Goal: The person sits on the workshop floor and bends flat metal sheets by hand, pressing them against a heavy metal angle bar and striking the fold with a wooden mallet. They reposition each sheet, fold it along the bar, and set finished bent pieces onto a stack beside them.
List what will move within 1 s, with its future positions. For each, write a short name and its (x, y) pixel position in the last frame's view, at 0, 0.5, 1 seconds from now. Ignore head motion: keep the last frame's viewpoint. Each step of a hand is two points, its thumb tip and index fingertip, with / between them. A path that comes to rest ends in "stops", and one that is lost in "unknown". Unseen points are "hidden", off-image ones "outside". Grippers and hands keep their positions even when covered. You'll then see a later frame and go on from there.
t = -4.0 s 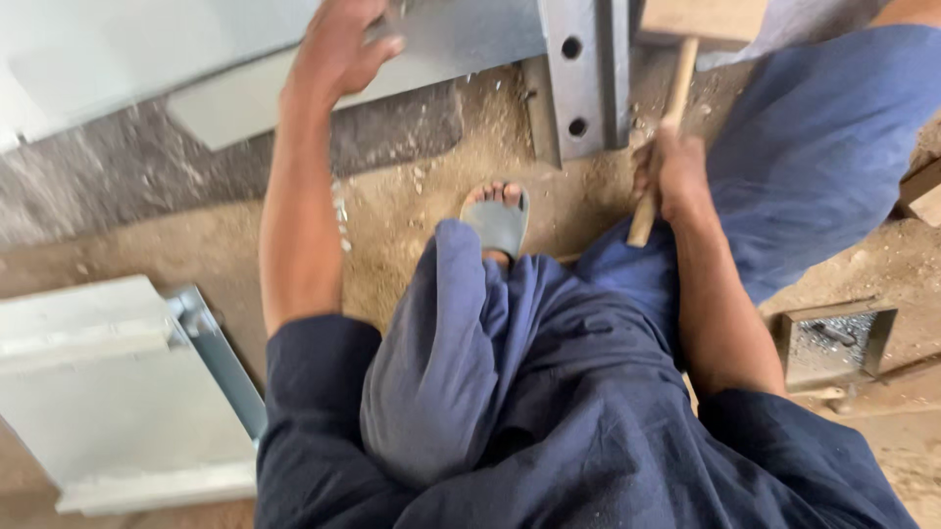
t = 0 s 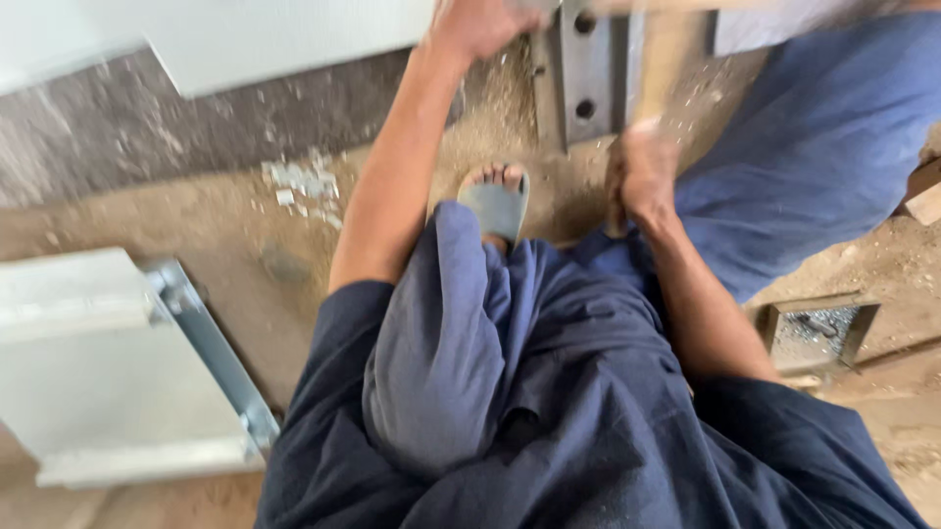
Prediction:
wooden mallet: (657, 66) (690, 56) (717, 65)
right hand: (656, 120)/(634, 153) (678, 100)/(651, 128) (694, 105)/(660, 141)

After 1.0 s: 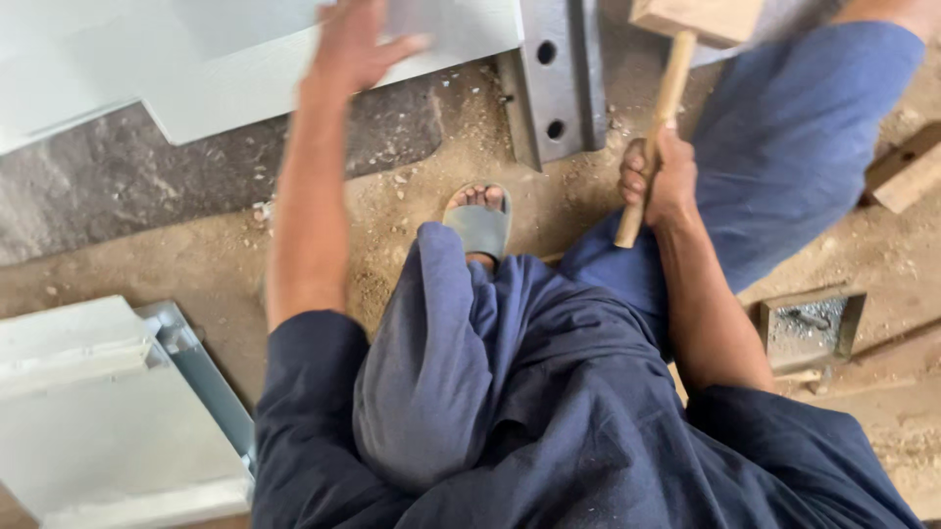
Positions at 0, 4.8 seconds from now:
wooden mallet: (675, 81) (605, 72)
left hand: (404, 46)/outside (506, 58)/outside
right hand: (658, 118)/(631, 154) (603, 125)/(589, 160)

